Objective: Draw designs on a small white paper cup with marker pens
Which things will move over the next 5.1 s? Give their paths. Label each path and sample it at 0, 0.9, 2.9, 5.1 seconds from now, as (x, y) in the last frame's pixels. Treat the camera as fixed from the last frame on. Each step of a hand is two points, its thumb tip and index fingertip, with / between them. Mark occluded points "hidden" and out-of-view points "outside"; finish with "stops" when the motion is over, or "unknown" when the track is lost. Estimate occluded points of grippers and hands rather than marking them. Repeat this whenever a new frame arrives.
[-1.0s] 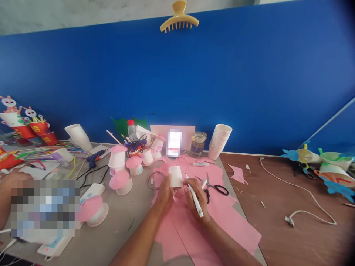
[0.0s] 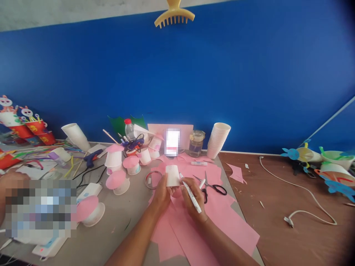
left hand: (167, 172)/(174, 172) (167, 172)/(175, 175) (167, 173)/(179, 178) unknown

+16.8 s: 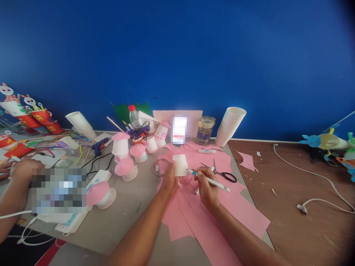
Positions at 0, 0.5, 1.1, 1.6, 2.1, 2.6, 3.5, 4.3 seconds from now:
white marker pen with teal band: (209, 180) (205, 191) (205, 185) (209, 182) (215, 176) (222, 171) (209, 176) (213, 176)
left hand: (175, 159)/(179, 160) (173, 159)/(178, 160) (174, 159)/(180, 161) (174, 159)/(180, 161) (171, 158)/(176, 158) (175, 159)/(180, 159) (176, 160)/(181, 168) (176, 160)/(181, 165)
right hand: (199, 171)/(197, 174) (192, 178)/(188, 171) (198, 176)/(188, 173) (199, 172)/(194, 170) unknown

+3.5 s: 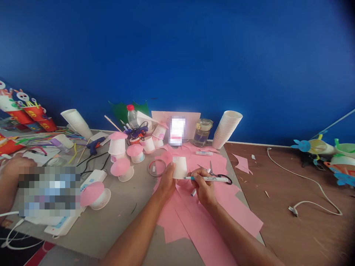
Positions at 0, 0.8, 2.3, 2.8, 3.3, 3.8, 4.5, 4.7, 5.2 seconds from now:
right hand: (194, 173)/(193, 179) (198, 170)/(197, 177) (202, 169)/(196, 166) (197, 173)/(195, 178) (194, 174)/(194, 180) (193, 173)/(193, 180) (194, 174)/(193, 180) (194, 172)/(193, 178) (197, 171)/(196, 176)

